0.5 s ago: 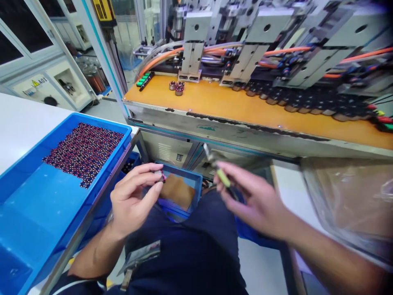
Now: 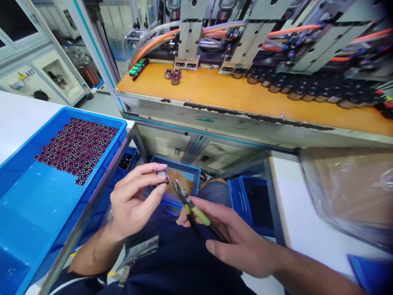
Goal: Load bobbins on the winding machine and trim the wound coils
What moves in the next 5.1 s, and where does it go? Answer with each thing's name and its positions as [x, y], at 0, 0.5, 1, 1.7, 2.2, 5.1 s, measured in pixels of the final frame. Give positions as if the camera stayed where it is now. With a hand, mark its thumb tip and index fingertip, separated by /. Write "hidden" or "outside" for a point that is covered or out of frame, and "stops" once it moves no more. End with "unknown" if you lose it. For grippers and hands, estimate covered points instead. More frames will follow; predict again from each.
green and black cutting pliers: [194, 213] [194, 212] [198, 204] [196, 214] [196, 212] [217, 87]
red wire wound coil: [163, 177] [163, 179] [163, 181] [164, 186] [165, 186] [27, 157]
left hand: [163, 186]/[168, 181] [161, 188]/[167, 182] [163, 190]/[167, 185] [162, 200]/[146, 182] [163, 200]/[147, 182] [52, 162]/[41, 148]
right hand: [207, 244]/[184, 200] [207, 238]/[188, 197] [201, 227]/[186, 193] [211, 249]/[190, 200] [207, 247]/[188, 202] [217, 89]/[223, 89]

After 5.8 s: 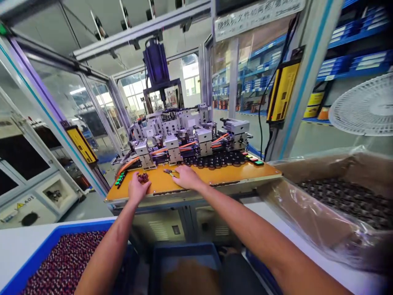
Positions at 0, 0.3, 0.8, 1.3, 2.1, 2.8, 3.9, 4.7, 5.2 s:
green and black cutting pliers: [173, 174] [172, 176] [178, 180] stops
red wire wound coil: [143, 179] [142, 182] [141, 229] [148, 276] [160, 284] [163, 286] outside outside outside
left hand: [148, 179]/[143, 175] [147, 180]/[141, 176] [148, 234]/[132, 217] [160, 289]/[135, 257] outside/[146, 261] outside/[151, 261] outside/[180, 294] outside/[174, 289] outside/[171, 291]
right hand: [173, 178]/[175, 173] [173, 180]/[174, 175] [172, 182]/[170, 173] outside [165, 281]/[174, 285] [174, 284]/outside [178, 282]/[187, 280] [169, 289]/[179, 287] [175, 285]/outside

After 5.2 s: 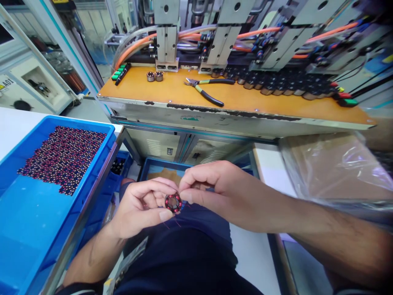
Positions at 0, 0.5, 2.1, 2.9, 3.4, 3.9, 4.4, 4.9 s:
red wire wound coil: [173, 203] [170, 202] [169, 213] [169, 195] [164, 241] [166, 210] [164, 231] [158, 199]
left hand: [174, 217]/[176, 197] [172, 217]/[170, 195] [170, 235]/[176, 203] [169, 214]/[168, 197] [140, 234]/[175, 223] [152, 252]/[154, 220] [151, 234]/[174, 229] [115, 221]/[126, 202]
right hand: [181, 192]/[186, 207] [179, 199]/[187, 213] [185, 215]/[180, 213] [187, 193]/[182, 199] unknown

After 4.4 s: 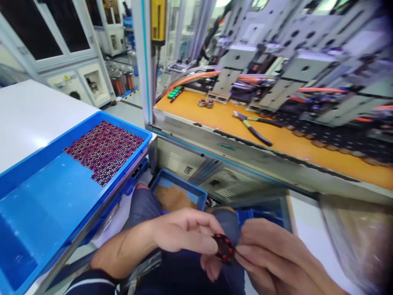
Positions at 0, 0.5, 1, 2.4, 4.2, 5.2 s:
green and black cutting pliers: [251, 124] [251, 124] [251, 124] [251, 124] [251, 124] [249, 116]
red wire wound coil: [223, 248] [227, 214] [228, 205] [225, 205] [218, 207] [203, 196]
left hand: [218, 247]/[225, 250] [191, 221]/[186, 206] [214, 212]/[207, 201] [225, 224]/[224, 204] [217, 216]/[232, 210] [198, 206]/[212, 203]
right hand: [238, 240]/[235, 249] [253, 216]/[234, 222] [263, 223]/[249, 222] [231, 217]/[234, 231] unknown

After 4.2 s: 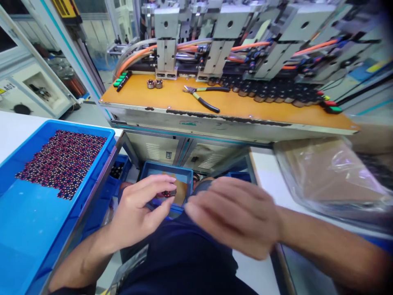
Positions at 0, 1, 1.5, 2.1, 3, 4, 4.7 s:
green and black cutting pliers: [200, 94] [195, 93] [215, 133] [181, 215] [180, 216] [187, 210] [180, 216]
red wire wound coil: [169, 192] [150, 186] [145, 181] [151, 185] [151, 186] [150, 193] [154, 195]
left hand: [170, 200]/[178, 191] [151, 197]/[154, 192] [146, 192]/[146, 185] [152, 196]/[155, 189] [152, 197]/[155, 190] [151, 205]/[145, 200] [151, 209]/[134, 192]

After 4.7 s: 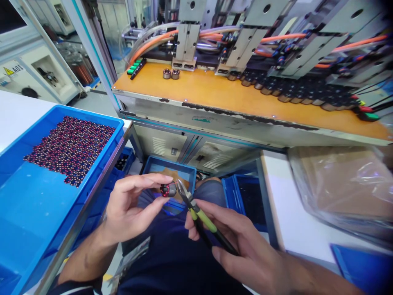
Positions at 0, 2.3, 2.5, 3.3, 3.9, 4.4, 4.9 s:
green and black cutting pliers: [198, 214] hidden hidden [204, 76] [212, 80] stops
red wire wound coil: [168, 189] [58, 185] hidden hidden hidden hidden hidden
copper wire wound coil: [167, 74] [167, 74] [167, 74] [144, 68] [157, 178] [174, 191] [170, 190]
left hand: [162, 203]/[151, 185] [68, 185]/[63, 179] [65, 184]/[57, 173] [153, 57]/[144, 51] [158, 189]/[135, 152] [170, 204]/[150, 165] [177, 203]/[154, 160]

